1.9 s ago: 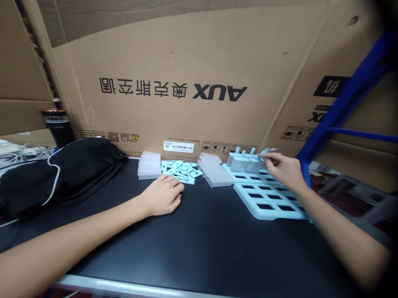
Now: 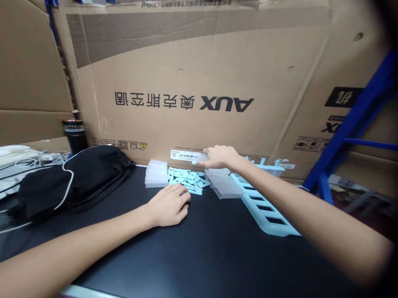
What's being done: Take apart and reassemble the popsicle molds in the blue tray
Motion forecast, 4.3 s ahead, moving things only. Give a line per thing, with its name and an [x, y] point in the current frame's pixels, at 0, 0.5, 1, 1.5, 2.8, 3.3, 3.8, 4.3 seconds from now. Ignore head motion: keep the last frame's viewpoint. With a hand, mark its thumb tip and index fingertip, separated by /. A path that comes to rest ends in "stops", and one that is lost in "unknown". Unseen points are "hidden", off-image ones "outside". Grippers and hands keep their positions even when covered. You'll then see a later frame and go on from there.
clear popsicle mold: [203, 159] [226, 162] [222, 171] [221, 171] [221, 171] [221, 171] [221, 171] hidden
clear popsicle mold: hidden hidden hidden hidden [250, 174] [257, 162] [210, 151] [205, 161]
right hand: [194, 164]/[203, 158] [220, 167]/[223, 158] [224, 178]/[218, 167] [228, 176]/[220, 167] [240, 177]/[253, 185] [251, 165]/[250, 168] [207, 161]/[211, 152] [195, 173]/[202, 157]

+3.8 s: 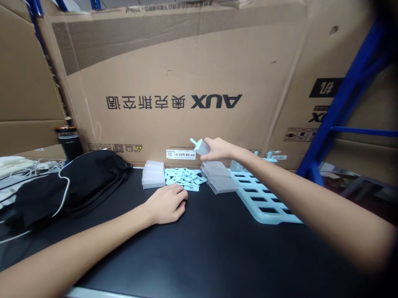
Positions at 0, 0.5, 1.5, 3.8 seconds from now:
clear popsicle mold: [203, 148] [199, 159] [240, 174] hidden
left hand: [185, 203]/[185, 202] [185, 203]/[185, 203] [185, 203]/[187, 202] [149, 156]/[150, 156]
right hand: [201, 159]/[204, 149] [190, 171]/[196, 155] [235, 181]/[236, 170] unknown

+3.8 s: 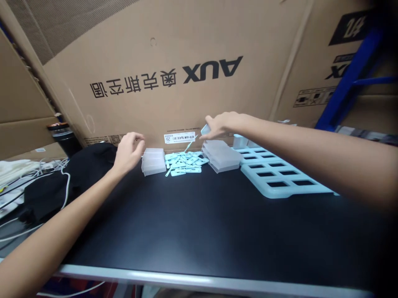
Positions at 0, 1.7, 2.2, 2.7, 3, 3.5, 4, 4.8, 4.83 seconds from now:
clear popsicle mold: [255, 138] [255, 138] [256, 140] [251, 124] [248, 113] [200, 142] [160, 146] [153, 149] [153, 149]

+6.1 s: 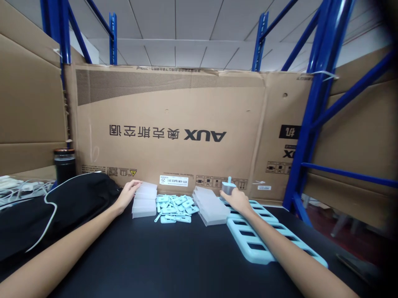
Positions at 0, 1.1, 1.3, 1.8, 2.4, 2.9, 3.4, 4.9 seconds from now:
clear popsicle mold: [228, 190] [187, 187] [188, 185] [148, 196] [148, 188] hidden hidden hidden
stack of clear molds: [145, 201] [145, 201] [145, 201] [145, 201] [145, 201] [150, 199] [156, 202] [151, 202]
light blue slotted lid: hidden hidden hidden hidden hidden hidden [185, 221] [188, 231]
left hand: [140, 184]/[142, 183] [142, 188]/[144, 186] [141, 188]/[144, 188] [141, 186]/[144, 188] [138, 217]/[134, 182] [151, 216]/[150, 187] [158, 219]/[167, 198] [177, 222]/[181, 221]
right hand: [221, 191]/[231, 193] [182, 194]/[188, 183] [179, 189]/[186, 178] [142, 207]/[145, 194] [211, 213]/[214, 180] [208, 224]/[211, 189] [206, 224]/[203, 199] [221, 211]/[216, 196]

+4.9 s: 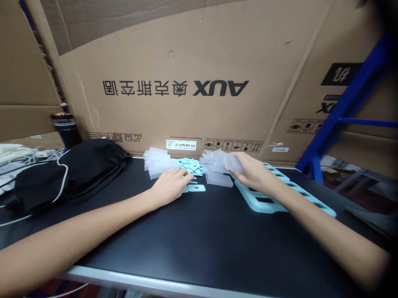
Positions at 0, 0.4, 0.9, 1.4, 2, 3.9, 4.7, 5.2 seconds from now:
clear popsicle mold: hidden [226, 161] [229, 159] [235, 154] [191, 202] [212, 201] [211, 205] [211, 208]
clear popsicle mold: [234, 163] [235, 164] [246, 157] [256, 152] [238, 223] [242, 175] [230, 191] [222, 201]
clear popsicle mold: hidden hidden [228, 168] [232, 200] stops
light blue slotted lid: [196, 188] [200, 188] [216, 206] [205, 200] hidden [209, 216] [212, 220] [210, 217]
left hand: [185, 180]/[189, 180] [199, 196]/[193, 193] [205, 210]/[209, 210] [206, 209]/[199, 204] [200, 208]/[197, 196] [202, 225]/[191, 197] [202, 224]/[200, 205] [201, 225]/[201, 203]
right hand: [231, 170]/[227, 157] [231, 171]/[224, 156] [232, 160]/[233, 158] [237, 157]/[242, 154] [211, 216]/[211, 192] [226, 197]/[227, 179] unknown

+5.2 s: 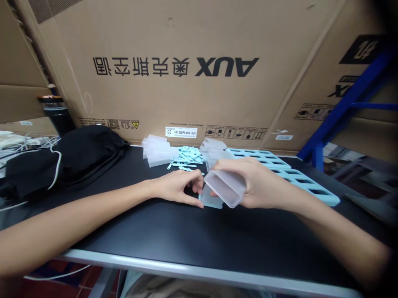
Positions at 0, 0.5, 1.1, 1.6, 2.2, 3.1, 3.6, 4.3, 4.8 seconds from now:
clear popsicle mold: [213, 194] [210, 197] [211, 194] [219, 166] [222, 160] [225, 154] [208, 154] [188, 166] [183, 164]
clear popsicle mold: [225, 187] [218, 190] [215, 185] [240, 146] [245, 141] [259, 142] [244, 152] [210, 200] [202, 197]
light blue slotted lid: [211, 203] [207, 203] [209, 201] [210, 172] [213, 165] [213, 157] [194, 150] [180, 153] [180, 151]
light blue slotted lid: hidden hidden [182, 178] [182, 176] [195, 200] [195, 200] [195, 200] [195, 200] hidden
light blue popsicle stick: hidden hidden hidden [192, 170] [196, 176] [200, 162] [185, 148] [172, 146] [177, 142]
left hand: [202, 210]/[202, 190] [202, 208]/[204, 191] [178, 172]/[178, 172] [178, 172]/[183, 174] [194, 179]/[192, 177] [197, 167]/[188, 165] [195, 164]/[186, 144] [188, 156]/[180, 140] [185, 157]/[186, 141]
right hand: [223, 192]/[219, 186] [225, 191]/[216, 186] [225, 188]/[216, 181] [223, 153]/[233, 149] [229, 148]/[236, 144] [236, 149]/[235, 142] [218, 158]/[220, 152] [209, 217]/[213, 195] [201, 214]/[188, 181]

